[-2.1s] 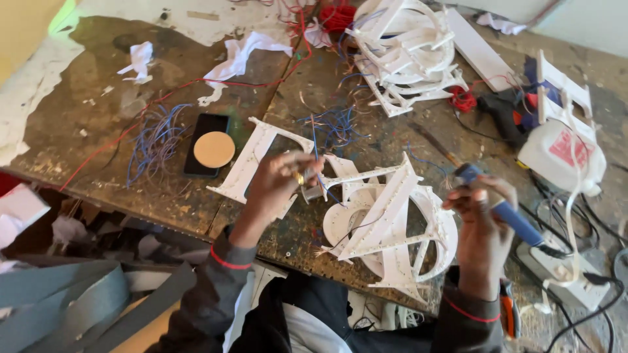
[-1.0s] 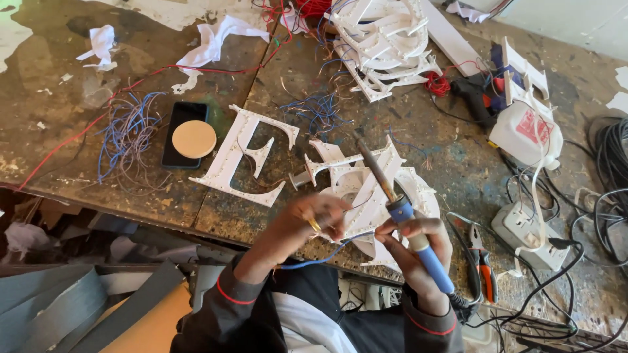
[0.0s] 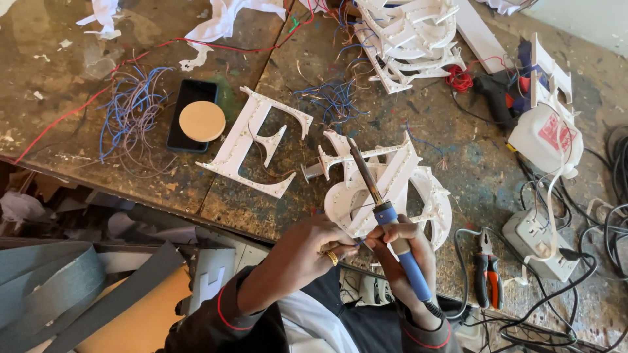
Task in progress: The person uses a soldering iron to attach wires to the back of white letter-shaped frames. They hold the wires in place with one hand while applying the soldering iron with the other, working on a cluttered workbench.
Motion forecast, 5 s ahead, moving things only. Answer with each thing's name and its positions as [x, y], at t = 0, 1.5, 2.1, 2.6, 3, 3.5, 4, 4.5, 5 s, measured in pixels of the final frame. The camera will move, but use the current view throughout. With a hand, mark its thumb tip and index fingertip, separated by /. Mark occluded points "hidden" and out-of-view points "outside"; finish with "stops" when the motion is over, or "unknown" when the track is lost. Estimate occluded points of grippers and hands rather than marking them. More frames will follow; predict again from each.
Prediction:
blue-handled soldering iron: [389, 221] [434, 210] [395, 204] [387, 205] [383, 204] [383, 203] [382, 202] [379, 202] [414, 203]
short blue wire: [359, 241] [284, 176] [288, 186] hidden hidden hidden hidden hidden hidden
left hand: [355, 253]/[354, 250] [288, 190]/[282, 164] [287, 212]/[295, 199] [299, 191]/[298, 196] [300, 192]/[300, 196] [296, 193]/[299, 187] [297, 193]/[299, 189] [295, 193]/[299, 189] [299, 197]/[297, 198]
right hand: [371, 241]/[389, 243] [448, 213]/[442, 209] [407, 204]/[402, 203] [397, 203]/[394, 204] [393, 201]/[389, 202] [392, 204]/[386, 197] [390, 202]/[385, 198] [388, 201]/[382, 196] [427, 200]/[421, 201]

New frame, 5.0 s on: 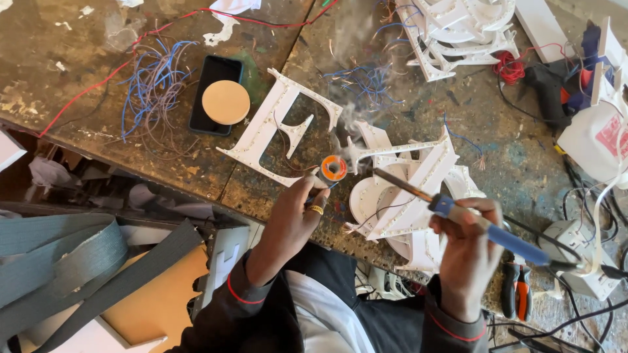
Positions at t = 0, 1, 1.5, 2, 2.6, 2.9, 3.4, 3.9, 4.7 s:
blue-handled soldering iron: [453, 211] [515, 151] [503, 150] [498, 151] [502, 150] [510, 149] [512, 149] [529, 146] [570, 150]
left hand: [326, 193]/[323, 194] [414, 192]/[408, 194] [417, 193]/[409, 195] [418, 193]/[410, 195] [419, 193]/[412, 194] [417, 194]/[411, 195] [416, 194]/[410, 194] [413, 196]/[412, 196] [413, 235]/[408, 187]
right hand: [469, 210]/[461, 210] [524, 132]/[516, 146] [513, 128]/[498, 144] [508, 128]/[496, 145] [512, 127]/[499, 143] [521, 128]/[508, 142] [524, 129]/[512, 143] [544, 130]/[535, 140] [588, 139]/[575, 145]

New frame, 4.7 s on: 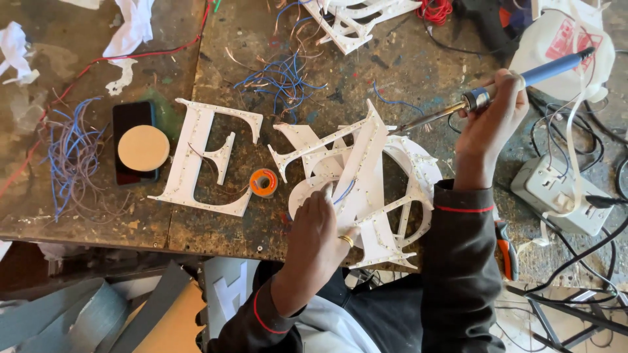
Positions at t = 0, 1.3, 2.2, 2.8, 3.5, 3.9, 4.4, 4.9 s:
blue-handled soldering iron: [489, 94] [507, 96] [495, 97] [491, 97] [469, 98] [460, 101] stops
orange solder spool: [263, 182] [263, 182] [259, 172] [273, 171] [274, 185] [273, 188] [276, 180] [295, 169]
white letter N frame: [357, 165] outside stops
short blue wire: [344, 193] outside stops
left hand: [357, 230]/[332, 184] [311, 106]/[305, 81] [256, 184]/[258, 181] [276, 176]/[284, 169] [270, 195]/[275, 182] [273, 209]/[278, 179] [275, 211]/[295, 173] [295, 159]/[306, 152]
right hand: [503, 77]/[492, 87] [517, 81]/[511, 98] [511, 75]/[494, 91] [503, 78]/[487, 88] [476, 80]/[463, 92] [466, 83]/[455, 99] [464, 83]/[453, 99] [460, 85]/[451, 95]

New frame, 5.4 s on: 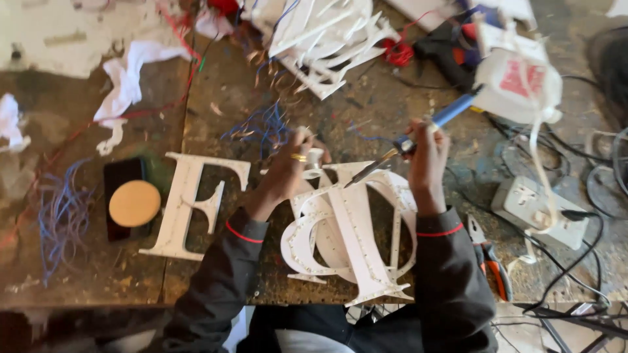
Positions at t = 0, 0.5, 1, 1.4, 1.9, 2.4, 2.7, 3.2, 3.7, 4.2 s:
orange solder spool: [312, 161] [315, 165] [317, 168] [322, 170] [320, 166] [320, 152] [289, 151] [275, 156] [283, 150] [292, 145]
left hand: [314, 139]/[320, 150] [313, 175]/[333, 164] [318, 168]/[321, 164] [321, 171]/[326, 170] [321, 172]/[324, 167] [324, 154]/[324, 151] [269, 111]/[271, 109] [256, 123]/[261, 115] [318, 145]/[320, 141] [330, 172]/[332, 167]

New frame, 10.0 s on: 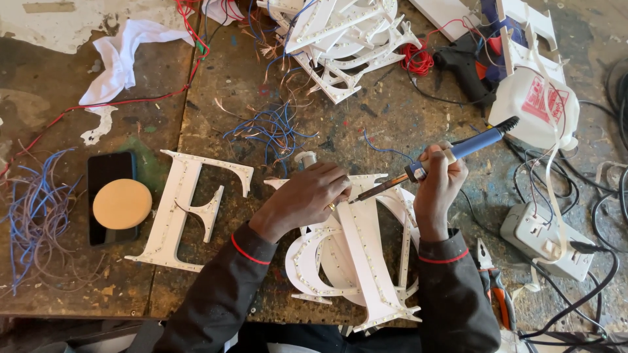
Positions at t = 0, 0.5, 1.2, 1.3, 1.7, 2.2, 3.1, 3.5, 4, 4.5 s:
left hand: [346, 197]/[344, 191] [345, 198]/[341, 194] [347, 199]/[341, 194] [347, 198]/[340, 195] [345, 197]/[345, 192] [345, 197]/[345, 190] [341, 195]/[346, 188] [328, 196]/[342, 186] [325, 193]/[341, 182] [331, 187]/[346, 175]

